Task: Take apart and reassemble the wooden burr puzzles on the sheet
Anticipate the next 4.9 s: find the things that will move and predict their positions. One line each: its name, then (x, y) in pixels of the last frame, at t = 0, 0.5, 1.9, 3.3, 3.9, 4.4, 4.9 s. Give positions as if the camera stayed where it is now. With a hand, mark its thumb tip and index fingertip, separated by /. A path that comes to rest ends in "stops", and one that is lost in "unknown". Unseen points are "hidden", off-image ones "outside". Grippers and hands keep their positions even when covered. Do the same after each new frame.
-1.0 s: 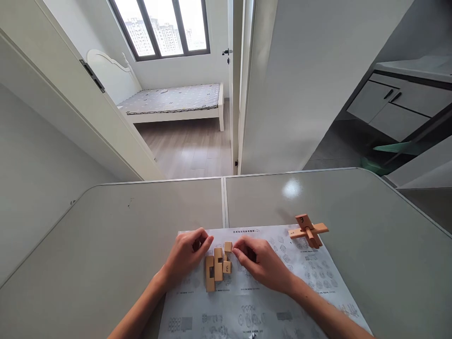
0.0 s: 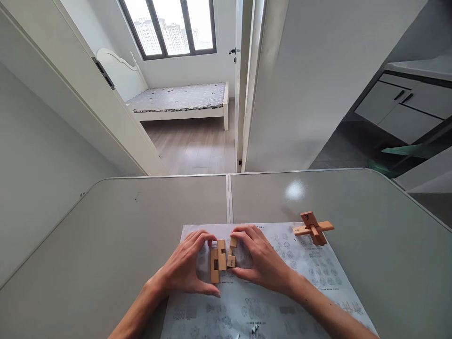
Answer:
light wooden notched piece marked 1: (214, 266) (210, 250) (232, 274) (227, 263) (223, 271) (221, 278) (222, 280)
light wooden notched piece marked 3: (232, 252) (237, 248) (238, 269) (226, 256) (223, 264) stops
left hand: (219, 295)/(217, 245) (213, 269)/(214, 236) (231, 283)/(237, 261) (230, 285)/(225, 246) (223, 259)/(217, 258) (219, 260)/(211, 264) (222, 263)/(213, 265)
right hand: (235, 268)/(230, 241) (236, 266)/(233, 235) (223, 286)/(229, 265) (231, 261)/(232, 255) (228, 272)/(234, 268) (227, 273)/(234, 271) (227, 273)/(234, 272)

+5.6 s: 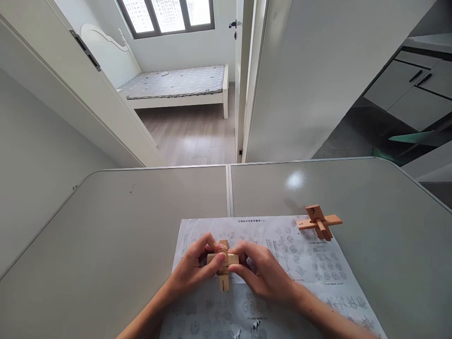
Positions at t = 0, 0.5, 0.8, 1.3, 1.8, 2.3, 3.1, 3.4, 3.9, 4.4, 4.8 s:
light wooden notched piece marked 1: (224, 271) (225, 271) (225, 269) (225, 265) (213, 241) (210, 238) (212, 238) (213, 238) (216, 241) (222, 249) (226, 258)
light wooden notched piece marked 2: (224, 244) (224, 244) (224, 244) (224, 244) (224, 244) (229, 256) (239, 241) (237, 243) (238, 240) (233, 250) (230, 261)
light wooden notched piece marked 3: (225, 260) (226, 259) (226, 258) (224, 257) (212, 234) (209, 230) (211, 231) (211, 231) (215, 233) (221, 241) (224, 247)
left hand: (225, 253)/(212, 257) (225, 254)/(212, 258) (225, 254)/(212, 257) (226, 262)/(221, 253) (224, 257)/(214, 228) (221, 250)/(210, 223) (224, 251)/(213, 223) (224, 251)/(213, 222) (226, 255)/(216, 225) (228, 260)/(226, 234) (231, 264)/(232, 239)
right hand: (230, 266)/(233, 267) (229, 268)/(233, 266) (229, 268)/(235, 267) (231, 264)/(235, 262) (233, 257)/(234, 240) (227, 271)/(225, 241) (242, 246)/(229, 232) (244, 245)/(227, 233) (241, 243)/(233, 236) (240, 253)/(230, 247) (237, 260)/(228, 258)

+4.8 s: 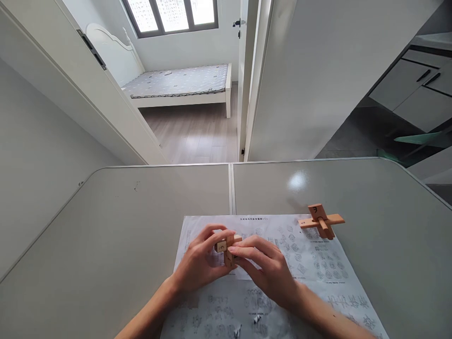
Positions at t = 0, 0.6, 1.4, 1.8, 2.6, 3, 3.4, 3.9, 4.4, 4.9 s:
light wooden notched piece marked 1: (228, 254) (226, 259) (242, 235) (297, 239) (318, 248) stops
light wooden notched piece marked 2: (232, 256) (228, 255) (247, 237) (298, 246) (318, 252) stops
light wooden notched piece marked 3: (226, 243) (227, 246) (239, 234) (297, 238) (320, 250) stops
left hand: (232, 260)/(234, 236) (233, 277)/(232, 236) (231, 265)/(227, 224) (226, 252)/(228, 233) (224, 249)/(227, 239) (224, 247)/(228, 241) (225, 248)/(225, 256) (225, 251)/(223, 258) (224, 250)/(219, 259) (223, 251)/(219, 258)
right hand: (238, 256)/(230, 253) (237, 252)/(233, 250) (254, 229)/(258, 259) (297, 253)/(289, 262) (318, 257)/(303, 264) (251, 264)/(252, 284) (245, 258)/(247, 275) stops

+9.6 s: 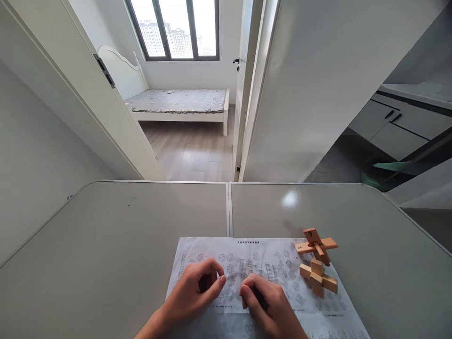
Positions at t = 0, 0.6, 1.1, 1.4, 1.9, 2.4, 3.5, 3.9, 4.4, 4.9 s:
reddish-brown wooden burr puzzle: (316, 246) (316, 246) (316, 246) (316, 246) (316, 246) (316, 246) (255, 243) (217, 265) stops
left hand: (224, 278)/(220, 287) (223, 278)/(219, 286) (225, 279)/(221, 287) (224, 279)/(220, 288) (224, 280)/(220, 289) (224, 282)/(219, 291) (225, 283)/(221, 286) (223, 303)/(215, 243) stops
right hand: (243, 287)/(245, 307) (243, 287)/(245, 307) (243, 288)/(244, 306) (243, 288)/(246, 308) (280, 280)/(278, 292) (322, 241)/(323, 236) (266, 242)/(265, 237) (227, 264)/(224, 262) (230, 267)/(230, 268) (228, 268)/(229, 269)

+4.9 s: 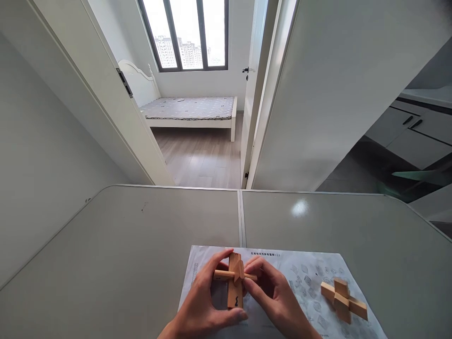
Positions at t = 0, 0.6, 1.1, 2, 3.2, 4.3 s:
reddish-brown wooden burr puzzle: (236, 278) (234, 277) (232, 281) (233, 279) (226, 270) (233, 283)
left hand: (240, 315)/(232, 252) (240, 310)/(230, 251) (244, 323)/(231, 252) (246, 325)/(234, 256) (221, 286)/(229, 250) (239, 325)/(233, 257)
right hand: (247, 279)/(247, 281) (247, 274)/(242, 280) (242, 282)/(240, 296) (240, 292)/(243, 298) (240, 288)/(248, 297) (242, 293)/(252, 309)

